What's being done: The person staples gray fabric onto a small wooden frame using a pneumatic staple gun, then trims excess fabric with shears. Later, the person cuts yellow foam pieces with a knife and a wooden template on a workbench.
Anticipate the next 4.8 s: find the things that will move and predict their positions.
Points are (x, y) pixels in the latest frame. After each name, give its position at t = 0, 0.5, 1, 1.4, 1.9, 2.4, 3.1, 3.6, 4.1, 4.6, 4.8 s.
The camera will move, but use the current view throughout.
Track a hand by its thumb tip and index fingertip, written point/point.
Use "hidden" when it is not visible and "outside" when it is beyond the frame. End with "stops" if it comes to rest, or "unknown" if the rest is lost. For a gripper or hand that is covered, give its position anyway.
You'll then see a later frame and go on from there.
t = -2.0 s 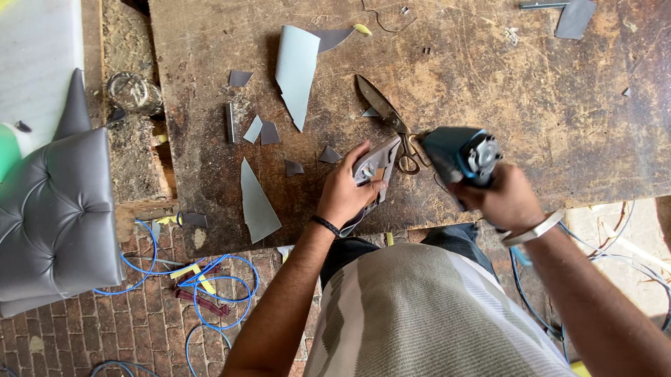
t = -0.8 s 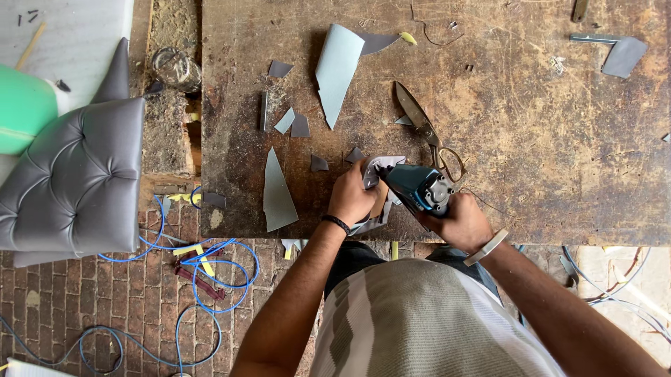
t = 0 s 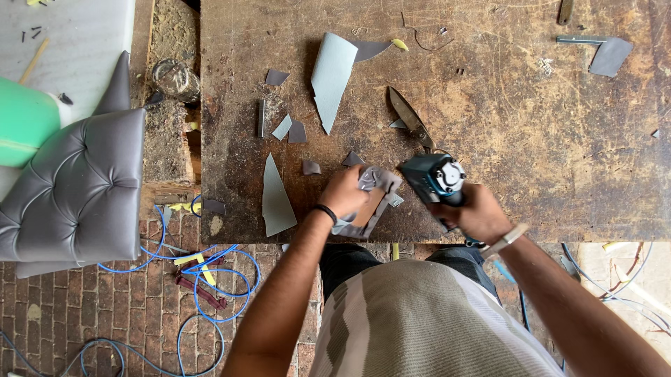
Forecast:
blue pneumatic staple gun: (436, 184) (520, 147) (514, 155) stops
large metal shears: (418, 131) (418, 131) (418, 131) (418, 131) (418, 131) (418, 131) (418, 131) (418, 131) (425, 138) (479, 228) (471, 231)
small wooden frame wrapped in gray fabric: (369, 202) (359, 191) (365, 203) (370, 213) (375, 217) (373, 216) (372, 220) (376, 220) (383, 223) (387, 223) (392, 226)
left hand: (368, 198)/(370, 175) (348, 162)/(343, 139) (354, 196)/(344, 174) (363, 199)/(356, 173) (374, 188)/(368, 170) (380, 195)/(369, 184) (380, 199)/(365, 181) (388, 196)/(378, 181) (395, 191)/(388, 188) (398, 192)/(391, 191) (403, 193)/(397, 192)
right hand: (436, 212)/(438, 203) (492, 165)/(500, 143) (365, 183)/(366, 152) (380, 188)/(375, 169) (376, 189)/(375, 182) (377, 189)/(377, 182) (381, 196)/(375, 190) (384, 179)/(386, 172) (432, 175)/(443, 153) (488, 267)/(506, 255) (491, 266)/(513, 254)

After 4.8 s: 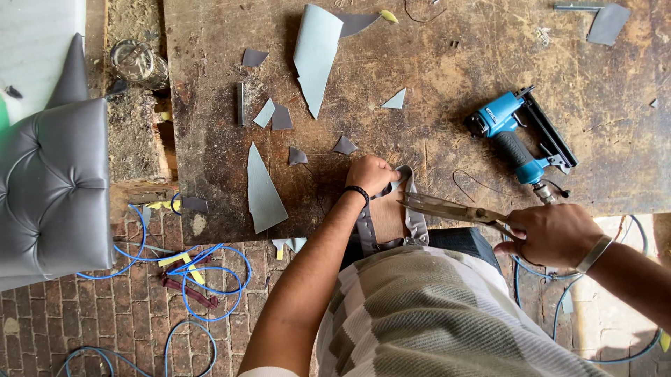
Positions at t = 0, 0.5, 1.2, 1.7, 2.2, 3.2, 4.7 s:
large metal shears: (474, 215) (485, 192) (483, 185) (488, 202) (476, 160) (477, 175) (462, 191)
small wooden frame wrapped in gray fabric: (389, 214) (393, 216) (394, 222) (395, 223) (392, 224) (391, 227) (382, 227)
left hand: (399, 178)/(391, 177) (412, 185)/(401, 184) (412, 187)/(401, 188) (403, 178)/(403, 187) (411, 187)/(401, 190) (410, 190)/(403, 192) (376, 197)/(350, 183)
right hand: (497, 250)/(518, 236) (518, 219)/(527, 194) (518, 199)/(520, 184) (510, 230)/(514, 224) (508, 161)/(501, 147) (515, 177)/(513, 159) (495, 204)/(502, 185)

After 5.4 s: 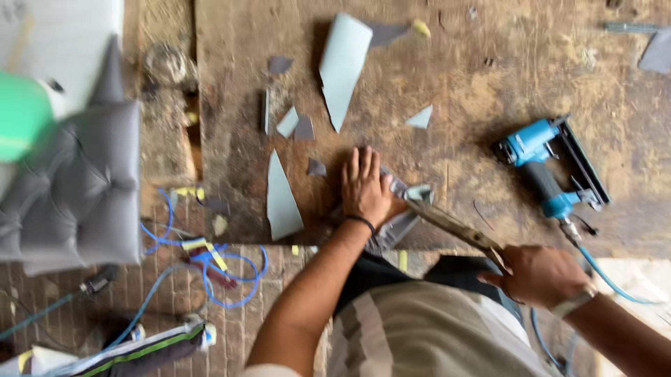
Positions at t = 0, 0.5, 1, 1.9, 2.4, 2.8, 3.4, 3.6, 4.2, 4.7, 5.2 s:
large metal shears: (472, 238) (459, 233) (464, 232) (431, 211) (482, 185) (461, 165) (465, 169) stops
small wooden frame wrapped in gray fabric: (388, 209) (386, 208) (380, 206) (384, 200) (388, 209) (392, 212) (402, 222) (402, 222) (398, 216) (400, 220) (406, 222)
left hand: (388, 177)/(373, 152) (382, 170)/(371, 148) (379, 171)/(372, 152) (367, 167)/(368, 154) (399, 200)/(406, 174) (378, 202)/(362, 193) (405, 203)/(393, 192) (400, 189)/(403, 181) (405, 188)/(410, 182) (406, 198)/(406, 183) (409, 203)/(411, 184)
right hand: (483, 280)/(512, 279) (485, 260)/(508, 283) (487, 262)/(505, 280) (465, 203)/(461, 245) (479, 219)/(495, 237) (451, 207)/(464, 179) (402, 181)/(403, 174) (407, 186)/(409, 180) (411, 212)/(400, 201) (428, 215)/(435, 208) (526, 192)/(564, 156)

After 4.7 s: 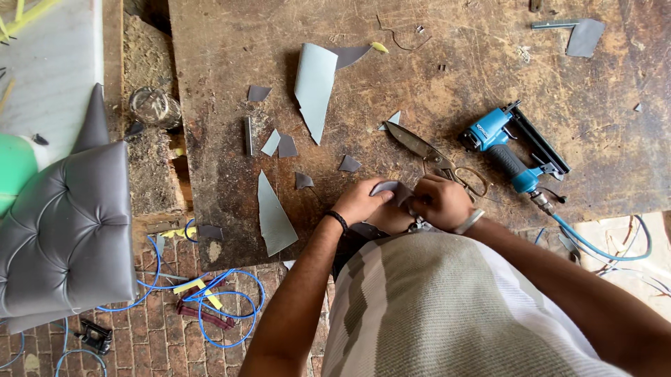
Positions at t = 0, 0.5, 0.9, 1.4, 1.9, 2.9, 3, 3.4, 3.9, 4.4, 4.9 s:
blue pneumatic staple gun: (514, 147) (509, 142) (452, 216) (441, 214) (441, 212) (536, 142) stops
large metal shears: (437, 159) (437, 159) (437, 159) (437, 159) (437, 159) (440, 159) (445, 159) (468, 190) (407, 198) (425, 202) (413, 187)
small wooden frame wrapped in gray fabric: (389, 215) (395, 217) (391, 217) (388, 217) (389, 218) (372, 194) (375, 195) (374, 194) (380, 194) (379, 193) (374, 192)
left hand: (392, 194)/(389, 181) (395, 199)/(394, 182) (395, 202)/(397, 179) (396, 203)/(400, 184) (398, 203)/(401, 185) (335, 203)/(333, 190) (334, 199)/(338, 187) (342, 192)/(343, 188) (348, 195)/(348, 191) (353, 184)/(343, 184) (343, 189)/(336, 182)
right hand: (413, 205)/(418, 198) (497, 175)/(523, 138) (464, 235)/(452, 198) (447, 240)/(432, 195) (446, 237)/(438, 200) (457, 200)/(465, 174) (460, 196)/(469, 172) (479, 221)/(488, 218) (433, 216)/(429, 192) (447, 221)/(459, 223) (447, 194)/(466, 197)

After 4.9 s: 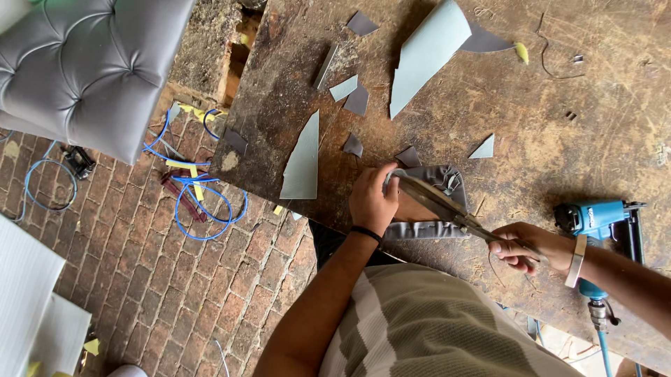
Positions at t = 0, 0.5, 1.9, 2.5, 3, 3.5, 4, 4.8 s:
large metal shears: (461, 219) (474, 228) (501, 242) (471, 252) (520, 234) (530, 188) (517, 182) (517, 182)
small wooden frame wrapped in gray fabric: (421, 203) (429, 213) (448, 223) (444, 224) (465, 204) (446, 161) (444, 170) (444, 161)
left hand: (392, 181)/(390, 170) (410, 178)/(417, 176) (447, 197)/(449, 196) (443, 196)/(442, 196) (436, 180)/(428, 151) (433, 172)/(428, 144) (415, 178)/(429, 152) (416, 153)/(433, 136)
right hand: (490, 245)/(504, 258) (506, 258)/(517, 276) (556, 259)/(552, 282) (490, 278)/(478, 287) (504, 269)/(509, 288) (506, 223)/(523, 217) (417, 177)/(414, 184) (414, 168)/(414, 165)

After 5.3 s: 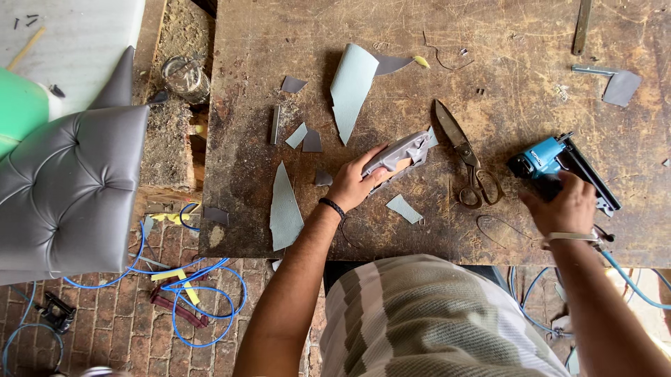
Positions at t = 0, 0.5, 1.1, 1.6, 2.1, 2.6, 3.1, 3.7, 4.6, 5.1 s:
blue pneumatic staple gun: (558, 172) (545, 191) (414, 190) (400, 201) (419, 198) (421, 192) (407, 196) (554, 173) (558, 182) (558, 182)
large metal shears: (467, 154) (467, 154) (467, 154) (467, 154) (467, 154) (467, 154) (467, 154) (467, 154) (475, 164) (451, 246)
small wooden frame wrapped in gray fabric: (398, 158) (393, 161) (394, 157) (395, 161) (397, 160) (394, 161) (397, 160) (381, 224) (394, 214) (396, 216)
left hand: (383, 170)/(383, 143) (383, 169)/(383, 142) (381, 168)/(382, 141) (384, 166)/(382, 142) (382, 182)/(381, 143) (384, 182)/(380, 145) (379, 180)/(380, 146) (370, 210)/(375, 187) (372, 184)/(372, 165) (376, 189)/(378, 179)
right hand: (516, 196)/(565, 173) (526, 207)/(530, 198) (415, 220)/(422, 217) (404, 224)/(412, 221) (414, 226)/(427, 220) (420, 219)/(430, 215) (416, 218)/(425, 210) (533, 192)/(560, 159) (476, 199)/(478, 194) (471, 272)/(468, 284)

